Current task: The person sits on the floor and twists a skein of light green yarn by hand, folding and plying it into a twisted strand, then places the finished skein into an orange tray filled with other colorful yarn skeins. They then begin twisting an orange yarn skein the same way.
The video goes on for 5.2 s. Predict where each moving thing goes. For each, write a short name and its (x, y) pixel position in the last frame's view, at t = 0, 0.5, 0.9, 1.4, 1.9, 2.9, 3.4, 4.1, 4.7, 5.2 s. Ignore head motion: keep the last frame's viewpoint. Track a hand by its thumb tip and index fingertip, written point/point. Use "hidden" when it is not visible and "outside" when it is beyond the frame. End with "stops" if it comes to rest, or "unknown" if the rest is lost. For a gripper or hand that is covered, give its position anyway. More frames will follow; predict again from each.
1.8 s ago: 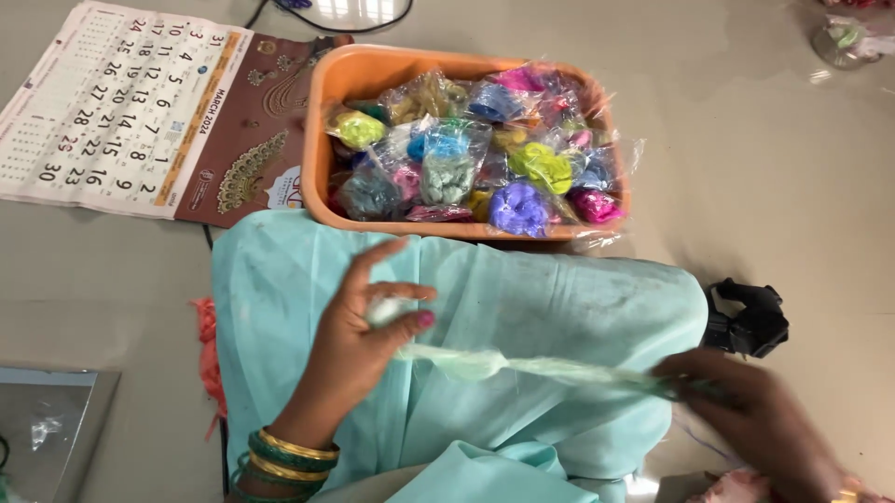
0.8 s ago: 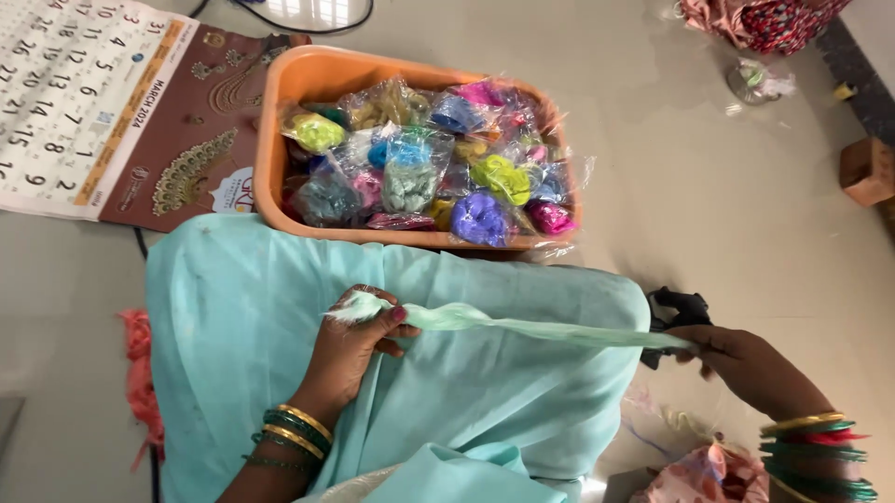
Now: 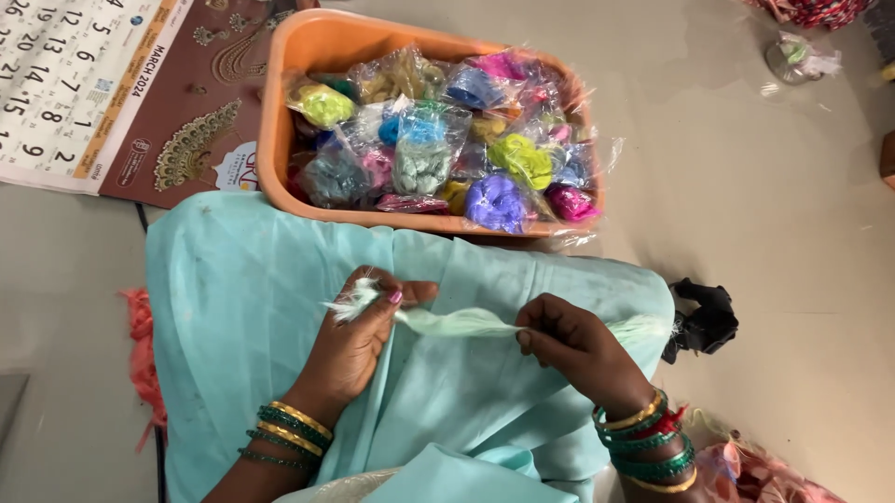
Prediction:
light green yarn skein: (489, 327) (512, 363) (532, 362) (532, 347) (533, 346) (533, 349) (535, 346) (539, 345) (537, 345) (541, 360)
left hand: (394, 292)/(396, 286) (516, 380)/(529, 357) (515, 383)/(521, 378) (515, 388)/(514, 373) (507, 393)/(516, 373) (508, 402)/(513, 384) (507, 406)/(515, 381) (507, 393)/(512, 369) (498, 410)/(512, 379) (486, 387)/(501, 354)
right hand: (522, 336)/(518, 333) (548, 375)/(538, 358) (545, 364)/(537, 344) (533, 383)/(538, 366) (545, 381)/(547, 364) (551, 421)/(564, 423) (583, 400)/(577, 396) (579, 376)/(566, 378) (546, 409)/(533, 408) (624, 422)/(593, 449)

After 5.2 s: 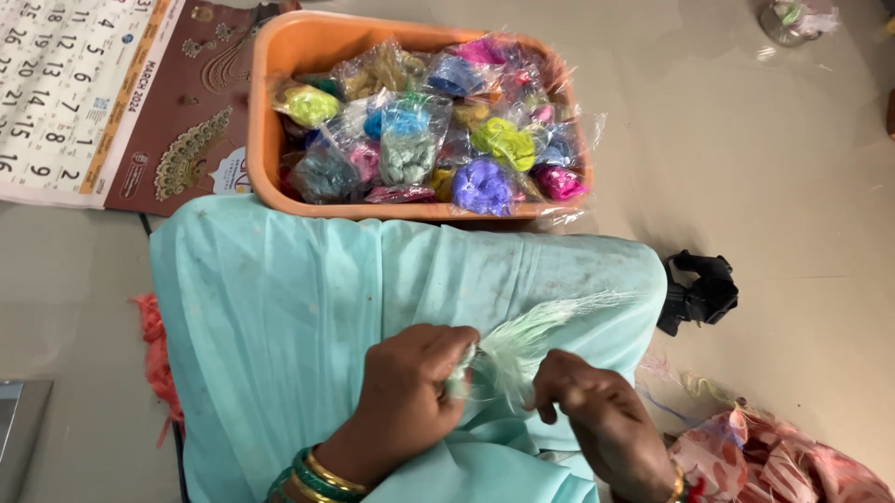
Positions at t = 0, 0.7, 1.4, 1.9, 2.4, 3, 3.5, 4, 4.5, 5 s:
light green yarn skein: (515, 340) (482, 320) (470, 265) (550, 315) (546, 304) (518, 300) (526, 293) (584, 295) (549, 313) (591, 315)
left hand: (464, 371)/(475, 337) (486, 339)/(509, 305) (307, 197)/(387, 165) (418, 268)/(477, 284) (454, 307)/(467, 293) (417, 275)/(422, 276) (455, 289)/(452, 286) (502, 286)/(512, 193) (462, 306)/(458, 290) (485, 315)/(478, 300)
right hand: (595, 391)/(570, 421) (461, 407)/(490, 287) (685, 300)/(658, 276) (471, 358)/(476, 284) (696, 303)/(682, 261) (662, 327)/(626, 301) (533, 317)/(550, 234) (499, 328)/(488, 306) (684, 335)/(654, 317) (518, 351)/(506, 321)

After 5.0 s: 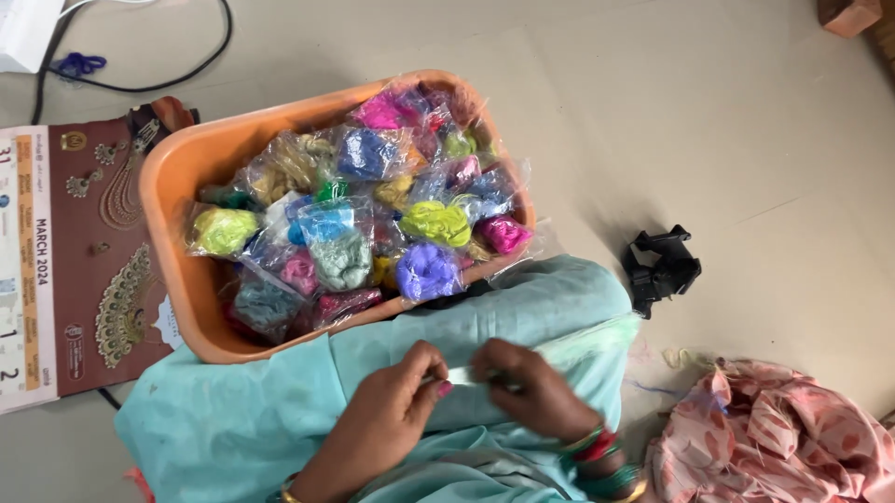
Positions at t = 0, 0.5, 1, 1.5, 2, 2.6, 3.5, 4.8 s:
light green yarn skein: (552, 352) (516, 367) (509, 350) (526, 355) (514, 348) (525, 355) (532, 367) (516, 350)
left hand: (447, 387)/(438, 373) (433, 390)/(426, 380) (428, 381)/(411, 363) (442, 404)/(431, 380) (426, 375)/(417, 359) (448, 398)/(442, 373) (439, 422)/(442, 383) (442, 396)/(428, 388)
right hand: (491, 392)/(473, 369) (709, 331)/(672, 298) (612, 333)/(580, 306) (639, 320)/(635, 305) (627, 340)/(640, 330) (626, 351)/(620, 346) (675, 336)/(642, 319) (553, 340)/(533, 324)

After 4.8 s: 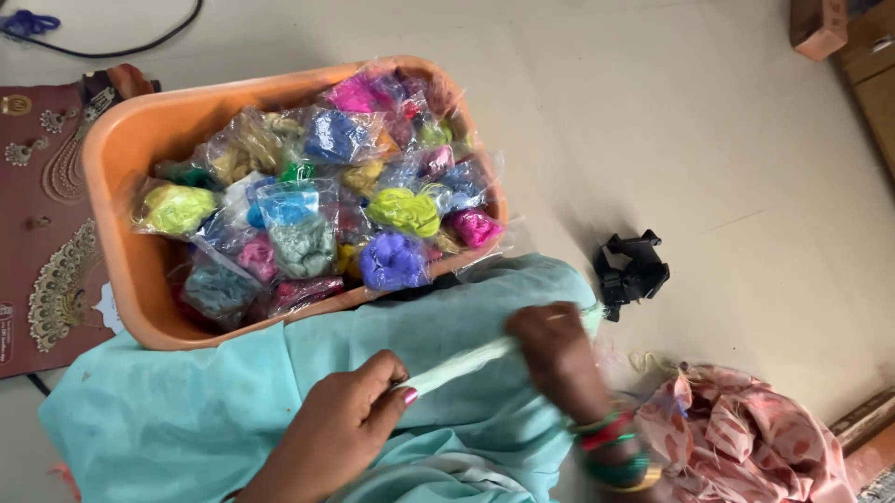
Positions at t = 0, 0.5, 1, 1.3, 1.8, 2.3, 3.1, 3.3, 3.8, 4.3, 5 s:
light green yarn skein: (489, 351) (497, 335) (497, 341) (493, 338) (491, 335) (502, 347) (503, 363) (475, 365) (496, 357) (523, 365) (478, 360)
left hand: (411, 394)/(398, 385) (412, 378)/(401, 368) (412, 380)/(404, 377) (411, 377)/(406, 376) (416, 379)/(409, 376) (419, 368)/(410, 359) (396, 392)/(390, 388) (405, 391)/(399, 392) (389, 381)/(385, 380) (413, 389)/(415, 373) (384, 382)/(381, 382)
right hand: (527, 342)/(508, 325) (639, 470)/(636, 372) unknown

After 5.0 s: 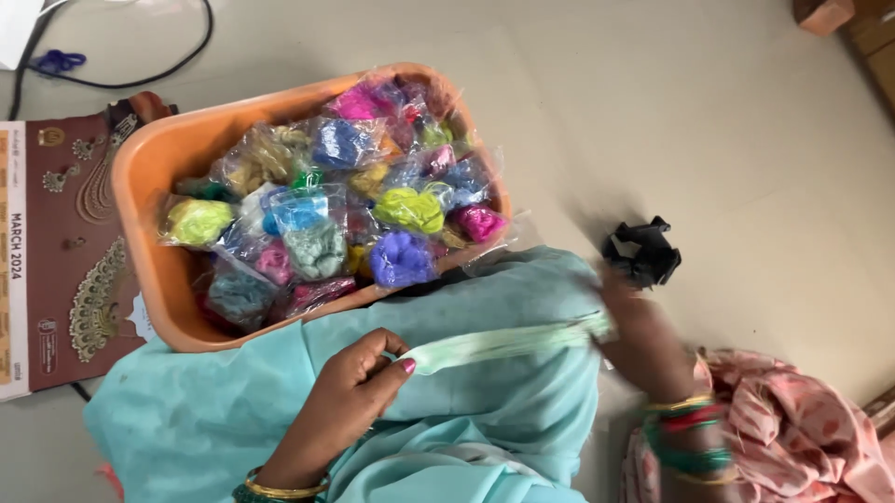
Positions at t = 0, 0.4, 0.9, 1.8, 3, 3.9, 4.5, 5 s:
light green yarn skein: (501, 342) (498, 331) (499, 343) (504, 377) (465, 355) (532, 343) (485, 346) (475, 353)
left hand: (412, 367)/(409, 367) (409, 363)/(408, 371) (403, 365)/(399, 363) (414, 374)/(405, 370) (399, 388)/(392, 363) (435, 384)/(428, 364) (385, 381)/(385, 348) (407, 363)/(418, 342)
right hand: (582, 340)/(580, 276) (574, 309)/(546, 278) (619, 335)/(604, 296) (659, 341)/(652, 305) (501, 369)/(471, 338) (444, 397)/(418, 335) (695, 340)/(696, 285) (503, 361)/(482, 343)

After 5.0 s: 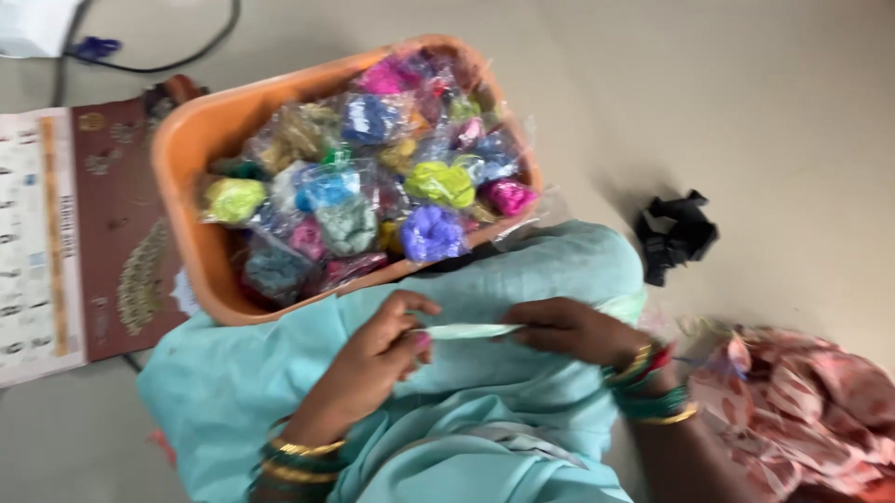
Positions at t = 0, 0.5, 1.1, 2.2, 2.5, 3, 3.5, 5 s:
light green yarn skein: (496, 330) (491, 325) (526, 314) (467, 324) (473, 323) (465, 324) (373, 313) (506, 330)
left hand: (429, 340)/(440, 320) (371, 341)/(374, 327) (385, 356)/(408, 333) (327, 341)/(326, 335) (338, 337)/(341, 326) (327, 336)/(326, 325) (232, 359)/(224, 344) (449, 349)/(436, 338)
right hand: (525, 337)/(504, 320) (695, 312)/(690, 312) (461, 395)/(469, 270) (660, 279)/(660, 286) (642, 268)/(641, 278) (800, 313)/(797, 311) unknown

